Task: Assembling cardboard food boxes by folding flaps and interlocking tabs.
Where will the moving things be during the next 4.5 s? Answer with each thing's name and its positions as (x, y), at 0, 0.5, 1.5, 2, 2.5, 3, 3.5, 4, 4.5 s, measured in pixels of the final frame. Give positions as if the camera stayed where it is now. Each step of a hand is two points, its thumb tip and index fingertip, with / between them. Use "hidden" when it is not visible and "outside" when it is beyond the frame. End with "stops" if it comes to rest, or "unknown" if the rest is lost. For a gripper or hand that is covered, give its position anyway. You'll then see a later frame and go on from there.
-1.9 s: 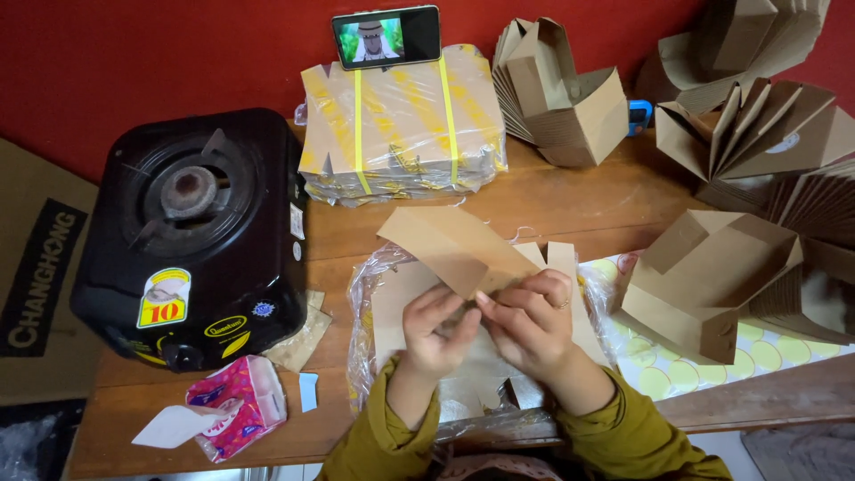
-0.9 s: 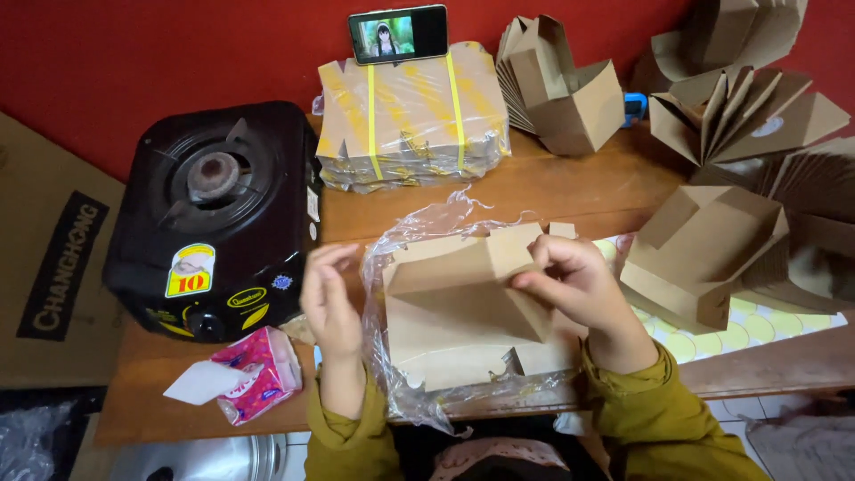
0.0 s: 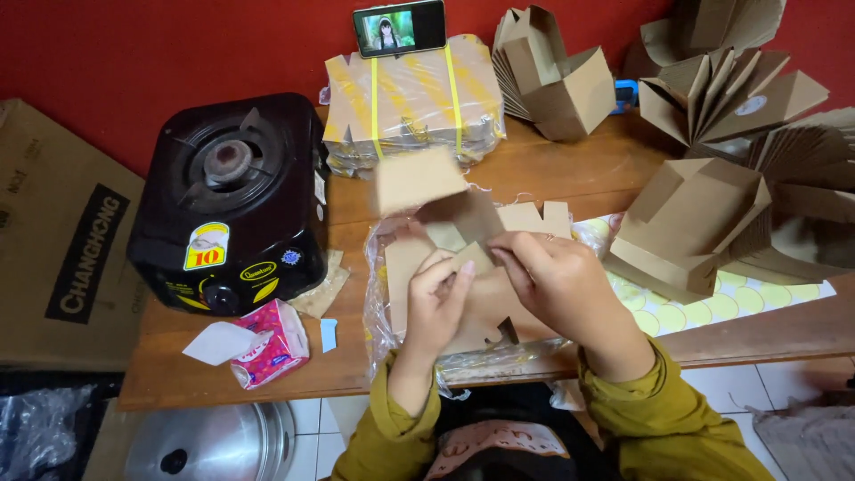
folded kraft cardboard food box: (441, 214) (431, 263) (412, 287) (403, 299) (415, 278) (418, 256) (411, 263) (417, 264) (418, 256)
left hand: (472, 263)/(475, 283) (478, 267)/(473, 255) (466, 300)/(458, 296) (467, 305)/(459, 302) (476, 307)/(469, 302) (478, 295)/(474, 286) (470, 295)/(468, 284) (472, 299)/(470, 282) (463, 302)/(454, 271)
right hand: (492, 253)/(492, 246) (482, 264)/(494, 267) (467, 295)/(465, 297) (476, 293)/(475, 293) (482, 296)/(484, 296) (483, 284)/(488, 284) (475, 292)/(477, 290) (474, 298)/(478, 297) (466, 294)/(466, 295)

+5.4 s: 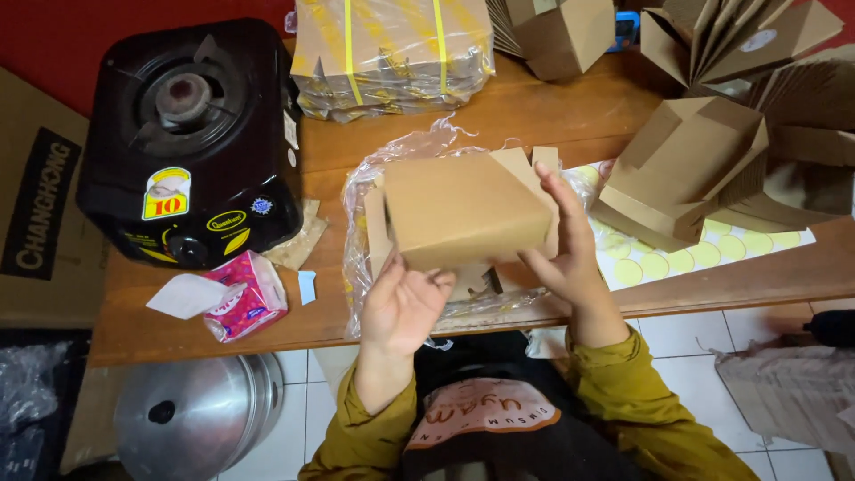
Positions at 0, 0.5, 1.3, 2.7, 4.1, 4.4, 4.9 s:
folded kraft cardboard food box: (465, 211) (501, 243) (485, 277) (498, 321) (717, 123) (692, 136) (670, 162)
left hand: (400, 258)/(406, 235) (444, 274)/(416, 244) (428, 243)/(412, 178) (469, 239)/(462, 257) (703, 36)/(714, 27) (625, 152)/(620, 138) (607, 184)/(611, 160)
right hand: (514, 238)/(545, 178) (583, 205)/(575, 153) (572, 228)/(522, 174) (539, 236)/(533, 260) (700, 210)/(698, 207) (677, 209)/(678, 212) (664, 229)/(668, 238)

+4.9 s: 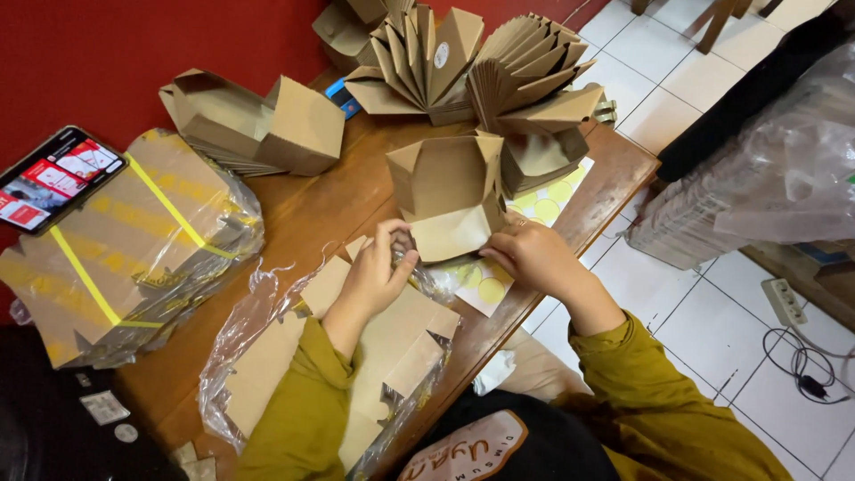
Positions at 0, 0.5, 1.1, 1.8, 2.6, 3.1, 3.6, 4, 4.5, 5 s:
folded kraft cardboard food box: (449, 198) (450, 187) (464, 185) (466, 199) (460, 201) (455, 199) (455, 203) (464, 210) stops
left hand: (416, 252)/(406, 228) (419, 263)/(410, 241) (425, 277)/(425, 262) (427, 280)/(424, 259) (427, 276)/(429, 263) (425, 276)/(431, 261) (424, 272)/(429, 250) (431, 274)/(436, 246) (432, 274)/(444, 254) (409, 199)/(412, 169)
right hand: (485, 251)/(495, 253) (476, 261)/(477, 240) (464, 256)/(461, 260) (471, 264)/(462, 259) (437, 265)/(440, 254) (436, 260)/(443, 252) (451, 256)/(451, 245) (480, 241)/(476, 226) (476, 253)/(475, 238) (531, 191)/(507, 149)

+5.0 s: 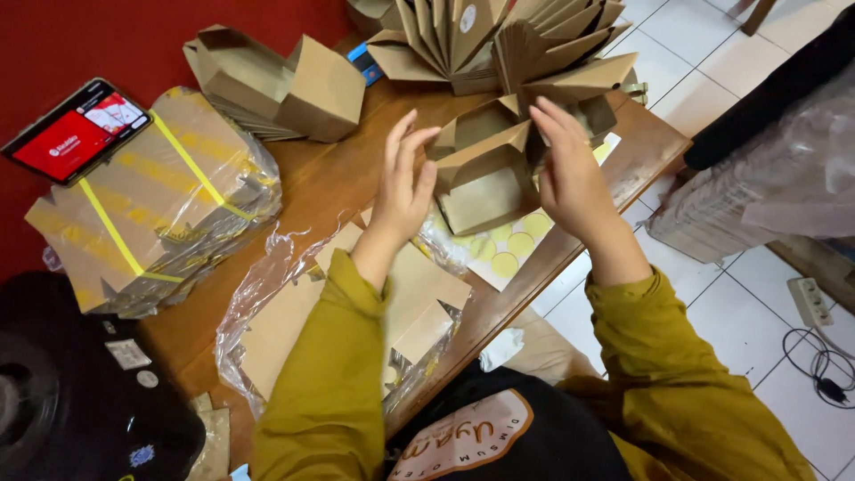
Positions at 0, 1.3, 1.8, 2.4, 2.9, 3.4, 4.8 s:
folded kraft cardboard food box: (486, 180) (459, 228) (456, 229) (461, 220) (466, 206) (473, 197) (469, 190)
folded kraft cardboard food box: (478, 128) (466, 187) (475, 171) (475, 174) (471, 154) (479, 149) hidden
flat die-cut cardboard box blank: (387, 307) (387, 307) (387, 307) (387, 307) (387, 307) (387, 307) (343, 346)
left hand: (430, 163)/(435, 133) (473, 213)/(492, 213) (467, 233)/(484, 240) (428, 194)/(435, 121) (407, 168)/(420, 114) (417, 156)/(433, 136) (291, 409)/(250, 397)
right hand: (555, 162)/(533, 114) (504, 210)/(497, 188) (495, 182)/(506, 182) (516, 211)/(509, 185) (509, 193)/(514, 195) (526, 179)/(524, 158) (344, 389)/(320, 367)

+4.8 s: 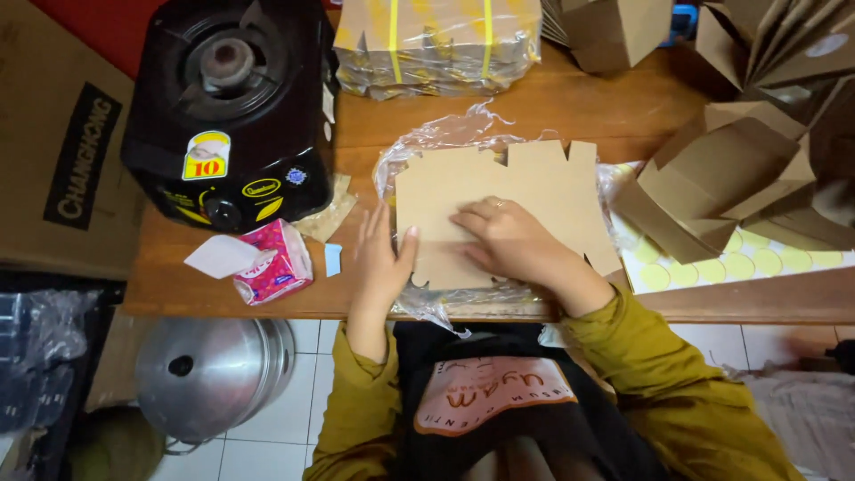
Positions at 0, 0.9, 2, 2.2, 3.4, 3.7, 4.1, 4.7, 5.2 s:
flat die-cut cardboard box blank: (501, 216) (501, 214) (499, 210) (500, 209) (511, 213) (521, 212) (530, 208) (520, 211) (482, 203)
left hand: (414, 232)/(388, 200) (416, 236)/(390, 202) (414, 234)/(395, 198) (412, 235)/(401, 191) (448, 236)/(428, 177) (495, 246)/(502, 177) (543, 264)/(549, 191) (511, 193)/(453, 101) (394, 220)/(367, 167)
right hand: (459, 253)/(455, 223) (437, 255)/(431, 212) (438, 252)/(431, 210) (436, 254)/(430, 212) (495, 237)/(481, 214) (496, 242)/(488, 232) (498, 245)/(488, 230) (496, 239)/(475, 220) (558, 199)/(603, 138)

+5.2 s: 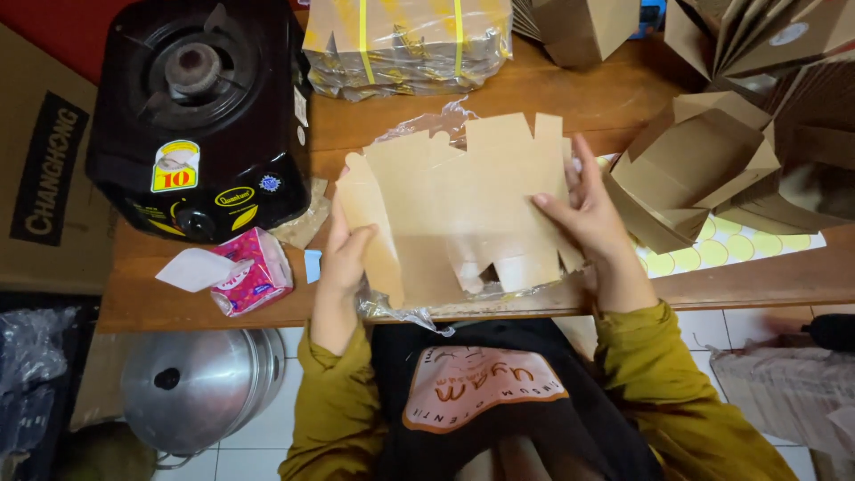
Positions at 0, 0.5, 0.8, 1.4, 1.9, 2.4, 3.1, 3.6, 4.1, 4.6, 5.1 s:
flat die-cut cardboard box blank: (461, 207) (454, 229) (439, 234) (391, 258) (478, 219) (437, 229) (476, 214) (465, 210) (463, 217) (462, 214) (469, 213)
left hand: (375, 227)/(345, 175) (403, 245)/(377, 188) (401, 246)/(373, 192) (399, 247)/(358, 190) (465, 264)/(467, 213) (470, 272)/(469, 233) (491, 268)/(514, 230) (492, 267)/(515, 237) (491, 270)/(510, 239) (498, 281)/(520, 260) (497, 262)/(507, 260)
right hand: (537, 199)/(579, 137) (519, 212)/(510, 130) (482, 244)/(471, 169) (411, 248)/(421, 193) (483, 184)/(473, 161) (462, 213)/(458, 176) (559, 172)/(546, 137) (542, 207)/(542, 154) (546, 217)/(532, 164) (551, 230)/(538, 216) (548, 281)/(545, 261)

